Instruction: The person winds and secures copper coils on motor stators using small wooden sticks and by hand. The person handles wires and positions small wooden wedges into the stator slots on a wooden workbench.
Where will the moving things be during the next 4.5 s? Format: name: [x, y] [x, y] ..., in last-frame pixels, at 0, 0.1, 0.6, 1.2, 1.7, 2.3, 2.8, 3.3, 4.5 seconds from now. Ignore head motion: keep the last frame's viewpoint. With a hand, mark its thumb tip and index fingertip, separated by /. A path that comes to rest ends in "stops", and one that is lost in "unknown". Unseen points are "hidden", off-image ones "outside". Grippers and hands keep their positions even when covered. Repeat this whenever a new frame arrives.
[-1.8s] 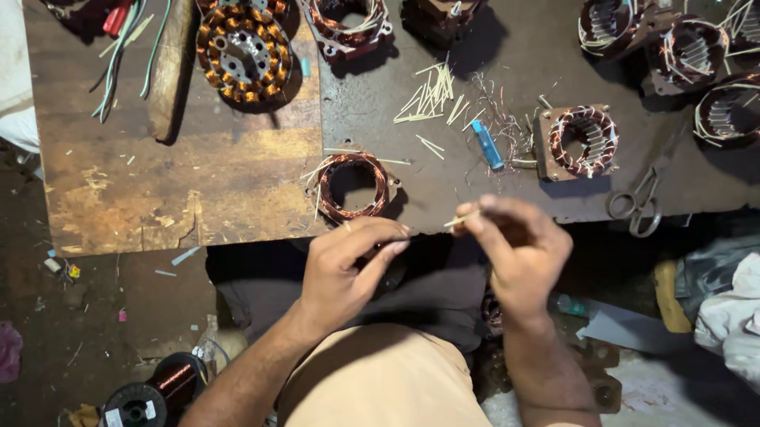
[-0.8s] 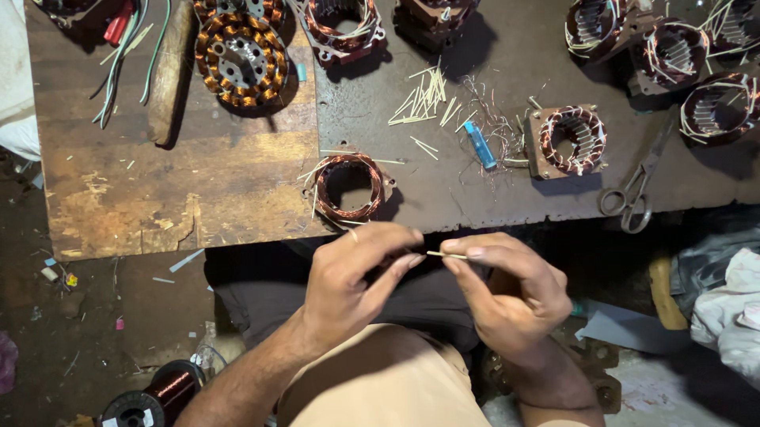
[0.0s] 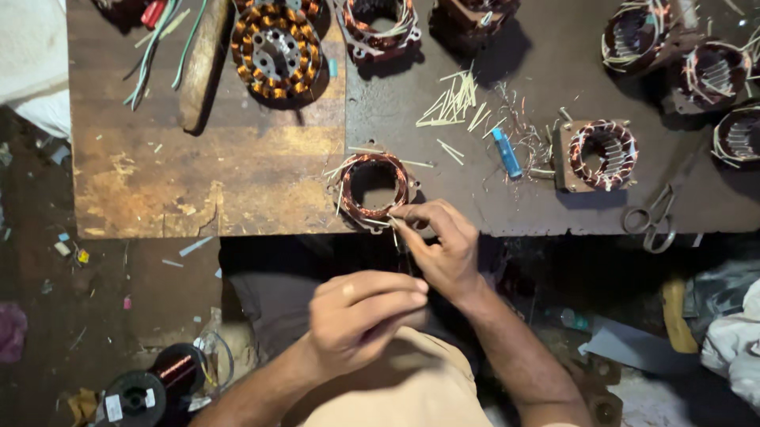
left hand: [413, 309]/[414, 297] [366, 292]/[370, 265] [383, 232]/[381, 218] [399, 228]/[401, 218] [421, 226]/[431, 206] [415, 232]/[428, 218] [416, 233]/[428, 215] [412, 230]/[425, 214] [410, 234]/[424, 215]
right hand: [400, 224]/[405, 213] [425, 212]/[424, 202] [429, 214]/[427, 195] [411, 208]/[413, 192] [459, 260]/[459, 253] [442, 244]/[449, 222] [451, 239]/[455, 230] [493, 231]/[501, 225] [447, 227]/[453, 223]

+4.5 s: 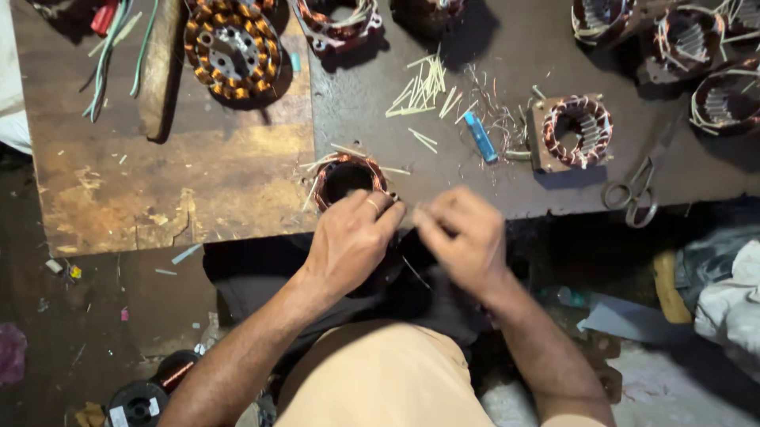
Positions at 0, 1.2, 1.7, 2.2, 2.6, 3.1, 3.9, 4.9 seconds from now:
right hand: [422, 217]/[428, 212] [408, 239]/[413, 230] [408, 244]/[413, 234] [409, 243]/[413, 234] [424, 209]/[431, 202] [426, 212]/[431, 203] [428, 222]/[433, 212] [418, 227]/[423, 225]

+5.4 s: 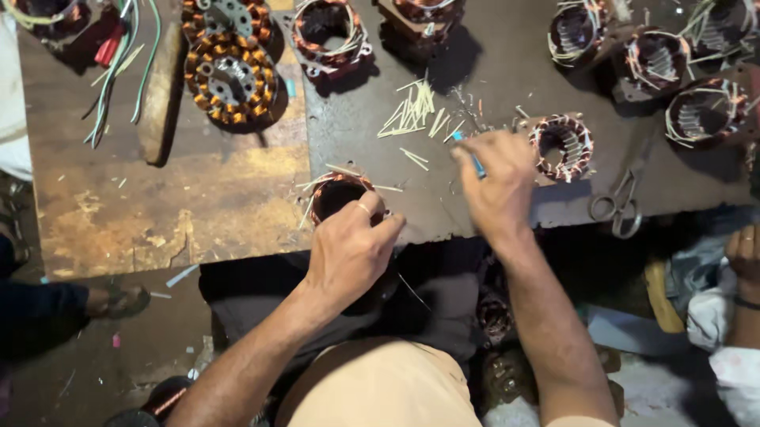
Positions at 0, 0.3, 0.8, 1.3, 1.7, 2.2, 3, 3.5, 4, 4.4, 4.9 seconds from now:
thin cream stick-like sleeve: [414, 155] [412, 151] [438, 136] [470, 243] [498, 279] [471, 269] [382, 237] [375, 237] [373, 231] [379, 235] [381, 237]
left hand: [393, 231]/[403, 215] [385, 243]/[387, 226] [427, 374]/[442, 352] [409, 253]/[411, 239] [430, 266]/[436, 253] [427, 266]/[432, 253] [429, 311]/[439, 297] [376, 256]/[388, 238] [382, 260]/[390, 249] [385, 254]/[389, 247] [394, 258]/[395, 246]
right hand: [457, 150]/[462, 139] [421, 158]/[423, 153] [447, 148]/[456, 131] [466, 245]/[475, 240] [488, 281]/[535, 273] [465, 271]/[494, 256] [398, 249]/[400, 234] [418, 287]/[415, 280] [430, 240]/[432, 237] [407, 247]/[413, 247] [424, 241]/[420, 237]

